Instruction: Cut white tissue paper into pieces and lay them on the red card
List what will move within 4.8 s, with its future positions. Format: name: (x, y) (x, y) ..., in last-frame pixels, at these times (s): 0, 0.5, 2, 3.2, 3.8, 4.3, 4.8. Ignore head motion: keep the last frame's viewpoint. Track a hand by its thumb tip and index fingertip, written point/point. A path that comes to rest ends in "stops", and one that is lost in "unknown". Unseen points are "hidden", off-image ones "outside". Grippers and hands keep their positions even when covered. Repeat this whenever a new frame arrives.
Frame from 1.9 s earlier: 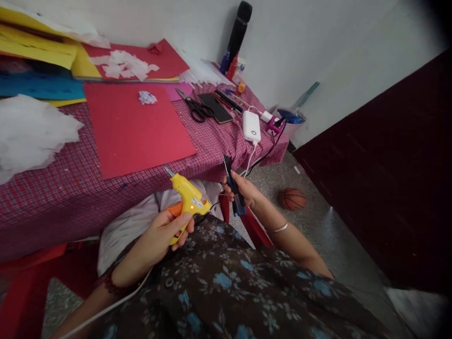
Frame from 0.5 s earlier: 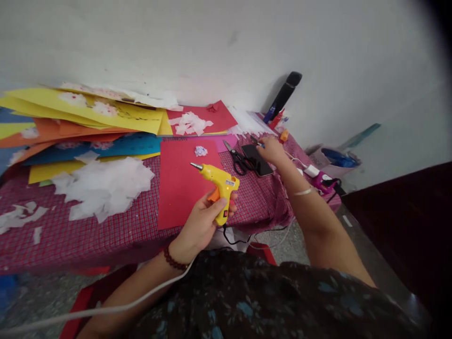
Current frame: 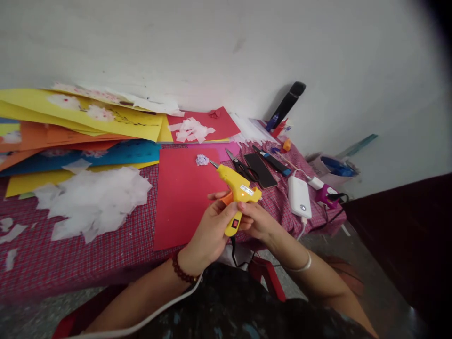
yellow hot glue gun: (238, 188) (208, 165) (204, 173) (187, 205) (190, 215) (192, 213) (194, 218)
left hand: (242, 202)/(241, 198) (169, 181)/(176, 182) (167, 179)/(157, 191) (174, 183)/(171, 191) (183, 193)/(177, 200) (173, 192)/(174, 196) (182, 191)/(181, 191)
right hand: (237, 203)/(226, 208) (212, 169)/(203, 182) (199, 182)/(197, 181) (195, 190)/(189, 192) (197, 198)/(188, 199) (200, 197)/(191, 200) (197, 202)/(192, 204)

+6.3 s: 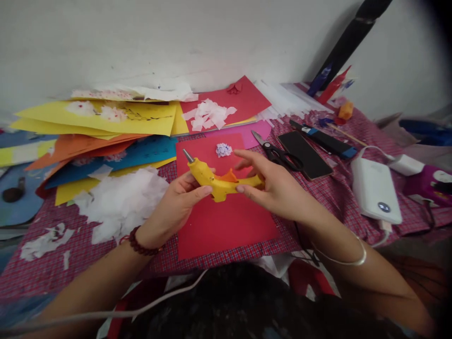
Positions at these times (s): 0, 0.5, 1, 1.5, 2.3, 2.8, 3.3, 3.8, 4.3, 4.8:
yellow hot glue gun: (214, 183) (209, 182) (218, 160) (222, 155) (221, 157) (217, 162) (217, 163) (213, 166) (209, 172) (204, 173)
left hand: (215, 187)/(213, 173) (209, 184)/(201, 154) (186, 167)/(191, 170) (197, 181)/(193, 185) (200, 183)/(205, 189) (202, 186)/(203, 189) (202, 187)/(202, 190) (209, 188)/(210, 188) (213, 190)/(215, 183) (210, 191)/(213, 181)
right hand: (238, 188)/(229, 156) (234, 189)/(228, 182) (240, 163)/(237, 169) (239, 162)/(239, 168) (237, 166)/(237, 168) (235, 174)/(234, 169) (234, 174)/(234, 169) (232, 177)/(230, 173) (227, 188)/(226, 177) (227, 193)/(222, 162)

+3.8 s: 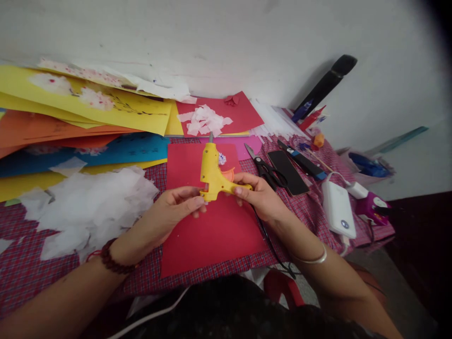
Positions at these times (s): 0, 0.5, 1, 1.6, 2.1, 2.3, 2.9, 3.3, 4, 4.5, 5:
yellow hot glue gun: (213, 176) (208, 181) (203, 182) (234, 171) (243, 170) stops
left hand: (207, 199)/(206, 198) (211, 201)/(212, 193) (209, 201)/(210, 191) (224, 227)/(226, 228) (205, 199)/(202, 224) (203, 194)/(196, 219) (207, 202)/(207, 197) (195, 186)/(195, 213) (207, 196)/(204, 208) (206, 196)/(203, 207) (213, 208)/(206, 207)
right hand: (232, 190)/(227, 184) (226, 200)/(224, 188) (224, 205)/(222, 173) (232, 190)/(229, 183) (235, 189)/(231, 189) (235, 189)/(234, 191) (233, 189)/(233, 191) (234, 189)/(235, 191) (233, 193)/(229, 190) stops

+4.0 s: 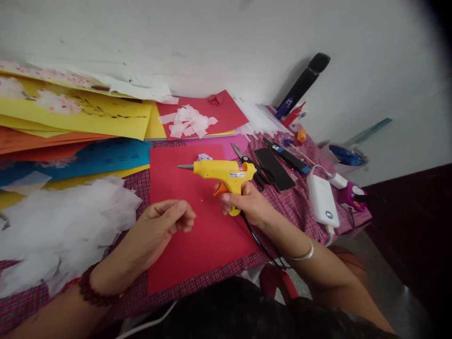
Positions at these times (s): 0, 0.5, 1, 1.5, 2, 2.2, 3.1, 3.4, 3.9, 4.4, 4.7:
yellow hot glue gun: (229, 174) (227, 174) (230, 174) (236, 174) (227, 175) (226, 175) (210, 193) (230, 171) (232, 167) (248, 154) (258, 152)
left hand: (192, 203)/(190, 216) (190, 203)/(189, 214) (199, 215)/(192, 214) (198, 215)/(191, 218) (199, 216)/(191, 216) (199, 216)/(191, 215) (197, 215)/(193, 217) (199, 215)/(193, 218) (194, 213)/(179, 227) (156, 180)/(154, 211) (173, 196)/(162, 203)
right hand: (219, 197)/(216, 193) (220, 199)/(215, 192) (221, 198)/(216, 192) (244, 186)/(230, 197) (221, 196)/(213, 191) (219, 199)/(212, 191) (212, 208)/(209, 200) (221, 193)/(216, 190) (226, 183)/(223, 182) (239, 170)/(241, 172) (249, 164)/(247, 167)

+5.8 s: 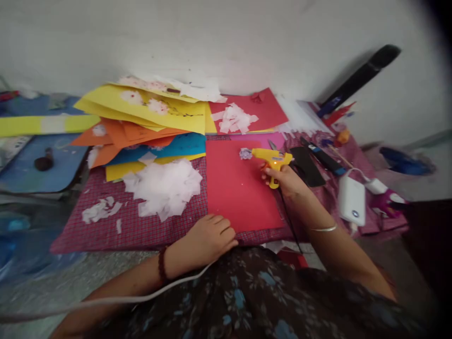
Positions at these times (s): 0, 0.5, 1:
yellow hot glue gun: (274, 159) (310, 201) (282, 181)
left hand: (238, 243)/(231, 239) (237, 237)/(242, 228) (228, 227)/(231, 207)
right hand: (266, 170)/(265, 168) (292, 207)/(294, 200) (272, 190)/(272, 182)

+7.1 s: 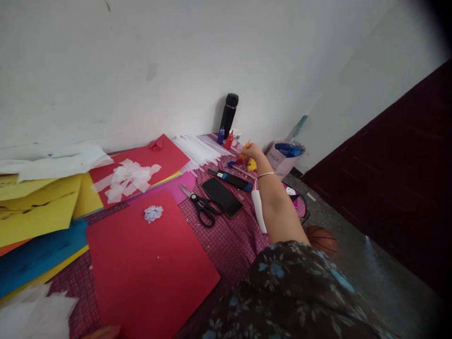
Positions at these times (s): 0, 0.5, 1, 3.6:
orange squeeze bottle: (244, 153) (241, 157) (228, 175) (228, 175)
right hand: (241, 152)/(244, 151) (248, 153)/(246, 148) (197, 249)/(191, 237) outside

